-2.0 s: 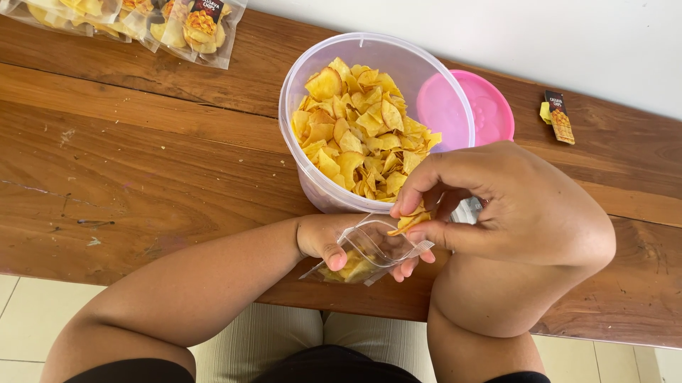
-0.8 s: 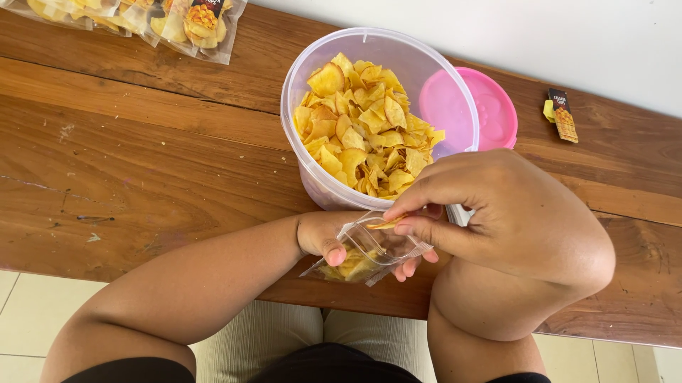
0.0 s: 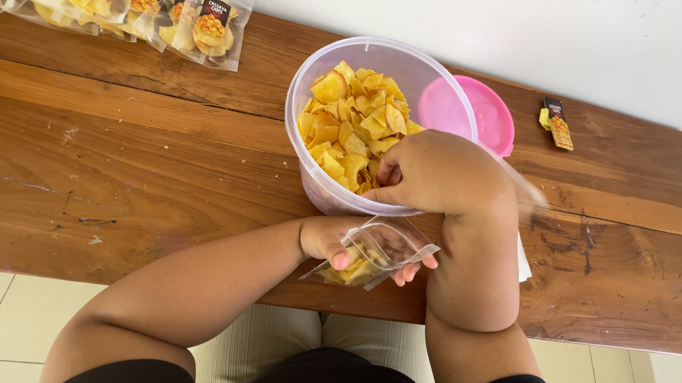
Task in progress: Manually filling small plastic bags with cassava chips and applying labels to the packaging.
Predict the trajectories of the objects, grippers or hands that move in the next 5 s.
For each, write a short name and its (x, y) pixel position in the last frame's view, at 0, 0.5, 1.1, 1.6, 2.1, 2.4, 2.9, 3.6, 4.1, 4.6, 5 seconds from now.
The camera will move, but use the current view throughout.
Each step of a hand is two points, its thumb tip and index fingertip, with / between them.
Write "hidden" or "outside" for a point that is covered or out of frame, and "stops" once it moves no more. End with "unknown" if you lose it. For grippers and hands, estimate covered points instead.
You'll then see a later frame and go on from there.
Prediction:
clear zip bag with chips: (369, 256) (369, 254) (356, 256) (356, 249) (344, 254) (352, 252) (361, 258) stops
empty labeled plastic bag: (520, 189) (409, 71) (373, 54) (389, 51) (482, 222) (478, 222) (454, 210) (425, 215) (451, 161) (453, 155) (429, 233)
left hand: (340, 260)/(431, 265) (317, 264)/(424, 270) (319, 245)/(413, 275) (310, 240)/(407, 270) (294, 237)/(383, 284) (297, 239)/(386, 282) (316, 251)/(412, 267) (320, 246)/(416, 256) stops
right hand: (368, 198)/(385, 194) (406, 140)/(389, 127) (390, 86)/(402, 41) (383, 85)/(412, 22) (448, 240)/(491, 215) (436, 240)/(486, 216) (418, 229)/(462, 200) (420, 202)/(449, 188) (461, 94)/(463, 70) (449, 137)/(447, 123) (452, 233)/(458, 218)

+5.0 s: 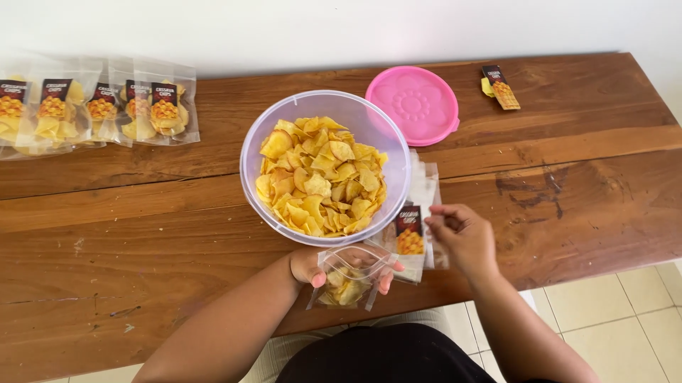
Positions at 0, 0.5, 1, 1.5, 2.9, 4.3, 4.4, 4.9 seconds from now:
left hand: (310, 284)/(397, 265) (313, 286)/(399, 266) (314, 286)/(399, 267) (308, 311)/(389, 289) (299, 296)/(392, 270) (310, 310)/(390, 284) stops
right hand: (430, 223)/(432, 208) (408, 265)/(396, 216) (411, 205)/(405, 196) (346, 217)/(304, 150) (349, 251)/(343, 238) (308, 226)/(308, 206) (301, 225)/(305, 206) (334, 201)/(332, 190)

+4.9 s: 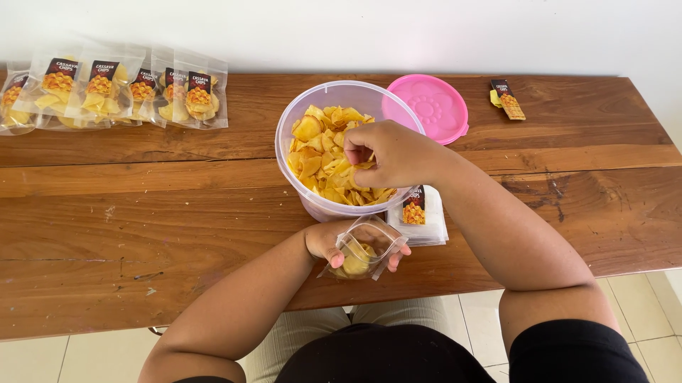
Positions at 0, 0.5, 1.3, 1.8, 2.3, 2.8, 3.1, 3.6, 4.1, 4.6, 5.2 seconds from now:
clear zip bag with chips: (360, 251) (360, 251) (359, 253) (362, 251) (361, 250) (360, 251) (359, 249) (367, 261) (401, 228) (407, 214) (359, 243)
pinch of cassava chips: hidden hidden (377, 187) (370, 208) hidden hidden hidden hidden hidden hidden hidden
left hand: (330, 268)/(405, 254) (331, 268)/(404, 256) (328, 265)/(404, 246) (327, 262)/(405, 243) (327, 261)/(404, 243) (328, 263)/(406, 243) (328, 256)/(405, 241) (338, 257)/(413, 240) (421, 167)/(440, 169) (389, 151)/(392, 162) (361, 160)/(364, 149)
right hand: (357, 177)/(355, 167) (339, 195)/(337, 164) (399, 182)/(394, 171) (384, 200)/(380, 198) (393, 171)/(395, 172) (400, 169)/(383, 156) (387, 165)/(373, 155) (400, 236)/(388, 206) (440, 180)/(442, 187) (493, 192)/(423, 165) (371, 231)/(361, 182)

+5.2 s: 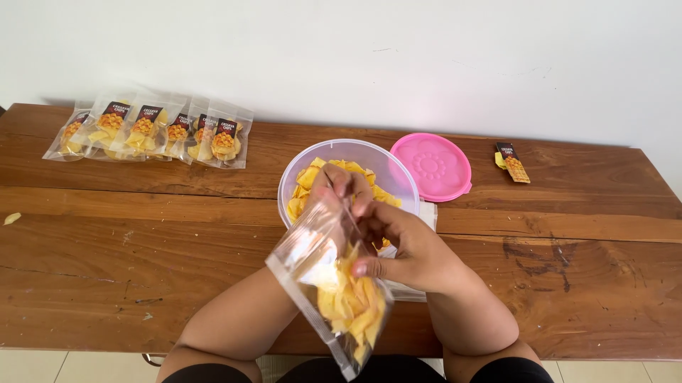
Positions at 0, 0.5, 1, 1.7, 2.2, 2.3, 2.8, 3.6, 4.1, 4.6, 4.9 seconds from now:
clear zip bag with chips: (339, 285) (330, 265) (375, 256) (398, 292) (440, 316) (450, 304) (430, 266) (400, 268) (401, 303) (324, 273) (333, 253)
cassava chips sticker label: (513, 163) (513, 163) (513, 163) (513, 163) (513, 163) (513, 163) (514, 154) (507, 162) (512, 151) (414, 234) (396, 216)
left hand: (343, 209)/(351, 199) (328, 184)/(360, 183) (375, 218)/(367, 222) (420, 250)/(409, 252) (446, 273)/(431, 276) (465, 297)/(450, 267) (438, 272)/(419, 244) (408, 277)/(397, 253) (409, 309)/(399, 280) (319, 281)/(315, 257) (330, 252)/(319, 251)
right hand: (354, 275)/(351, 228) (366, 254)/(369, 249) (448, 247)/(445, 194) (419, 255)/(430, 256) (489, 282)/(485, 289) (499, 275)/(500, 286) (518, 166)/(520, 175) (518, 166)/(527, 169) (521, 168)/(528, 178) (414, 257)/(401, 238) (395, 239)/(393, 230)

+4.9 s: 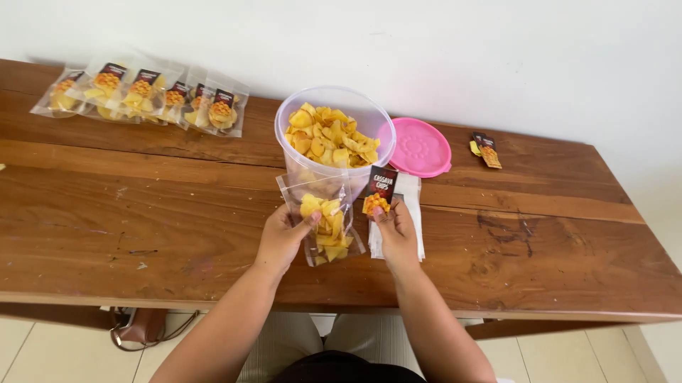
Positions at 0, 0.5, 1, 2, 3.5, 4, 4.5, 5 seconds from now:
clear zip bag with chips: (322, 218) (290, 248) (286, 234) stops
cassava chips sticker label: (379, 193) (335, 236) (325, 270) (315, 267) (313, 268) (314, 269) (323, 254) (332, 253)
left hand: (322, 212)/(310, 214) (315, 247)/(286, 215) (328, 257)/(326, 256) (332, 260)/(328, 264) (328, 262)/(325, 265) (328, 264)/(326, 267) (329, 261)/(316, 260) (334, 265)/(332, 253)
right hand: (379, 209)/(378, 203) (340, 255)/(352, 248) (344, 258)/(344, 255) (339, 273)/(342, 272) (341, 271)/(337, 274) (338, 274)/(339, 280) (336, 277)/(339, 284) (343, 269)/(345, 272)

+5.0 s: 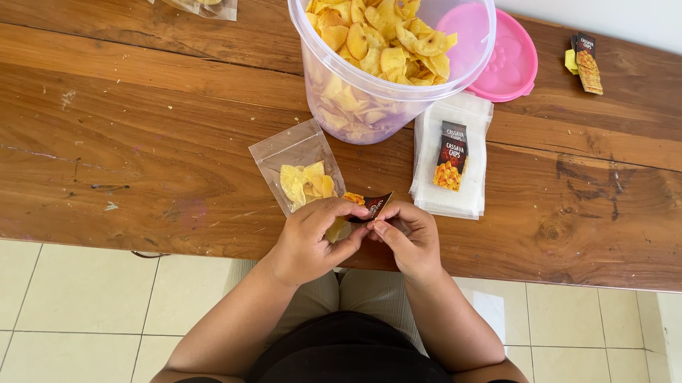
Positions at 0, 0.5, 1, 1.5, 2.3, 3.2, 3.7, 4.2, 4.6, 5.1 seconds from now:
cassava chips sticker label: (364, 206) (366, 205) (365, 201) (364, 202) (365, 202) (353, 218) (321, 181) (324, 183) (331, 194) (346, 200)
yellow sticker backing paper: hidden hidden hidden hidden hidden (368, 210) (419, 153) (411, 130) stops
left hand: (367, 224)/(366, 210) (360, 214)/(370, 221) (366, 218)/(375, 222) (367, 219)/(376, 221) (366, 220)/(376, 223) (356, 218)/(352, 218) (306, 195)/(309, 202) (307, 195)/(311, 200) (325, 199)/(326, 203) (294, 204)/(256, 175)
right hand: (374, 224)/(377, 227) (375, 223)/(381, 222) (377, 222)/(383, 222) (380, 223)/(384, 223) (381, 222)/(386, 224) (371, 219)/(372, 224) (457, 151)/(457, 159) (421, 147)/(438, 138) (346, 201)/(345, 195) (351, 187)/(354, 188)

